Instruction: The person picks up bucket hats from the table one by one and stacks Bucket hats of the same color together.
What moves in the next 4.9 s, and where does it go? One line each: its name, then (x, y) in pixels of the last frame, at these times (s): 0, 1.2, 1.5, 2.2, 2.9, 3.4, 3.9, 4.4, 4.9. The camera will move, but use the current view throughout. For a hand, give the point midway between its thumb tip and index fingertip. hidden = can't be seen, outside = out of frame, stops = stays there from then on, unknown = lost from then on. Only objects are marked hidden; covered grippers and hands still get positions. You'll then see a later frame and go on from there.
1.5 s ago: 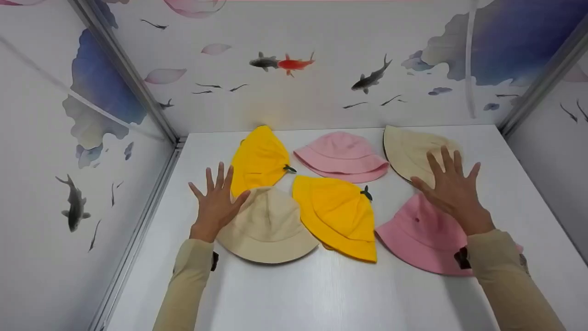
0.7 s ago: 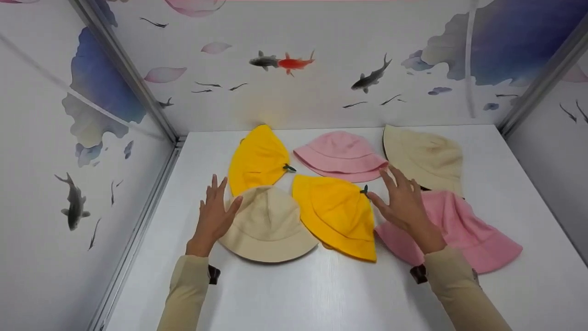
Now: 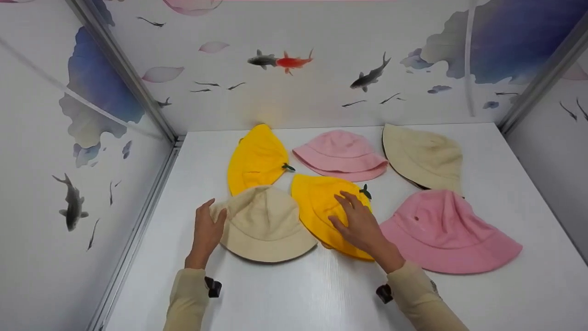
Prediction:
beige bucket hat: (266, 224) (263, 226) (263, 228) (271, 223) (289, 213) (295, 211) stops
left hand: (225, 206) (218, 221) (223, 219) (232, 213) (249, 209) (255, 206) stops
right hand: (336, 208) (309, 237) (309, 239) (318, 230) (340, 216) (351, 208) (379, 188) (406, 177) (438, 174)

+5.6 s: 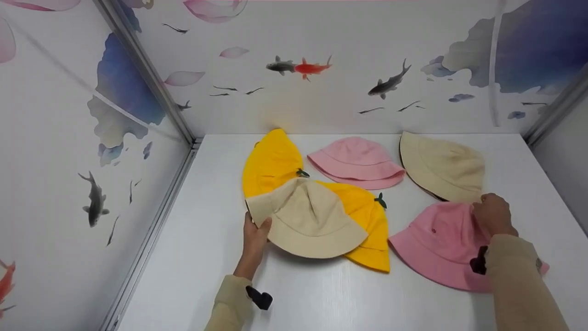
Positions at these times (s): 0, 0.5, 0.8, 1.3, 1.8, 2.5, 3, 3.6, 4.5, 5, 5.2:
beige bucket hat: (308, 219) (309, 219) (309, 219) (306, 219) (306, 219) (306, 219) (305, 220) (307, 220) (311, 235) (323, 243) (329, 245)
beige bucket hat: (445, 166) (445, 167) (445, 165) (443, 159) (447, 147) (435, 134) (397, 142) (346, 151) (275, 193) (289, 206) (295, 210)
right hand: (482, 201) (479, 207) (485, 191) (485, 164) (474, 143) (456, 129) (423, 137) (367, 150) (312, 190) (335, 203) (342, 209)

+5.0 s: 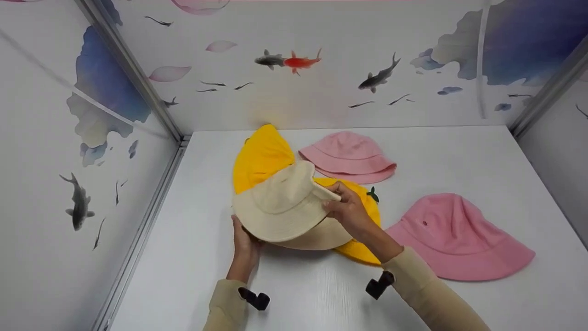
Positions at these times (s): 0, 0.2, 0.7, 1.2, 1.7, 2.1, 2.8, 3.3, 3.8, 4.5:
beige bucket hat: (317, 238) (323, 240) (323, 249) (317, 253) (315, 255) (314, 256) (317, 261) (325, 262) (337, 261) hidden
beige bucket hat: (282, 203) (288, 206) (293, 212) (293, 214) (294, 215) (293, 215) (296, 216) (310, 215) (320, 212) (354, 190)
left hand: (251, 211) (257, 210) (260, 214) (263, 216) (265, 218) (264, 218) (264, 216) (275, 213) (280, 213) (292, 211)
right hand: (328, 199) (335, 205) (347, 214) (344, 218) (343, 214) (337, 214) (334, 218) (340, 216) (351, 215) (388, 196)

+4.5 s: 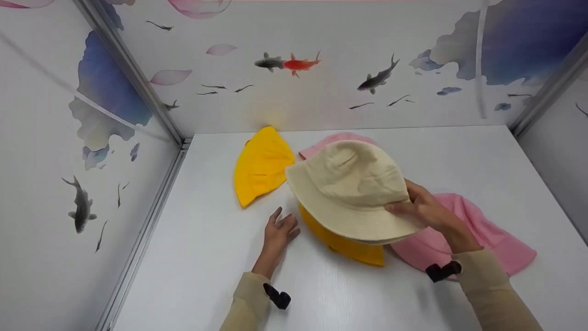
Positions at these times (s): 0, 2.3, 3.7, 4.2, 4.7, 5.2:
beige bucket hat: (354, 190) (445, 163) stops
yellow bucket hat with green sprout: (349, 247) (337, 231) (333, 222) (333, 219) (330, 211) (330, 214)
left hand: (292, 212) (308, 224) (307, 217) (308, 213) stops
right hand: (388, 196) (494, 169) (433, 184) (400, 201) (370, 217) (363, 228)

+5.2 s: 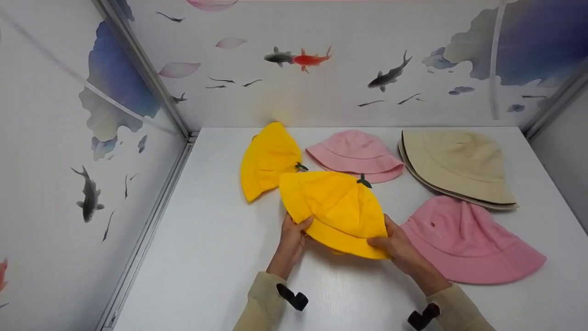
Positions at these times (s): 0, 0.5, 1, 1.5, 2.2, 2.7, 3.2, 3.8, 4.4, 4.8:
yellow bucket hat with green sprout: (337, 211) (337, 218) (338, 224) (342, 230) (344, 229) (346, 226) stops
yellow bucket hat with green sprout: (269, 159) (269, 159) (269, 159) (270, 159) (270, 160) (272, 162) (271, 166) (273, 172) (274, 175) (276, 183)
left hand: (312, 209) (299, 209) (274, 198) (259, 191) (255, 190) (257, 195) (264, 203) (261, 195) (262, 192) (265, 197)
right hand: (369, 227) (370, 229) (371, 230) (377, 235) (379, 234) (382, 231) stops

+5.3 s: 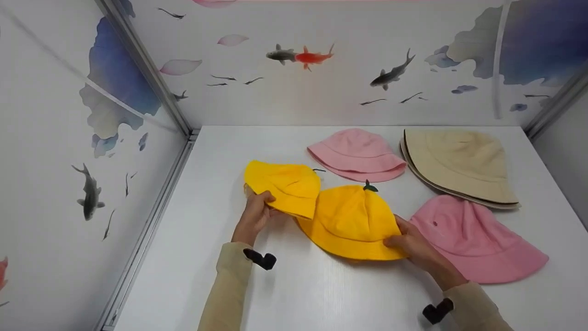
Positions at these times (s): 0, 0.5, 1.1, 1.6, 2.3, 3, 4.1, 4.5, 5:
yellow bucket hat with green sprout: (354, 222) (360, 220) (381, 230) (356, 250) hidden hidden hidden hidden hidden
yellow bucket hat with green sprout: (287, 187) (300, 189) (327, 202) (340, 212) (342, 218) (340, 226) (330, 227) (326, 223) (322, 223)
left hand: (276, 189) (296, 195) (326, 210) (346, 225) (326, 229) (304, 232) (296, 221) (290, 215) (287, 213)
right hand: (384, 229) (382, 225) (390, 205) (380, 208) (373, 221) (372, 224) (367, 224) (365, 222) (363, 217)

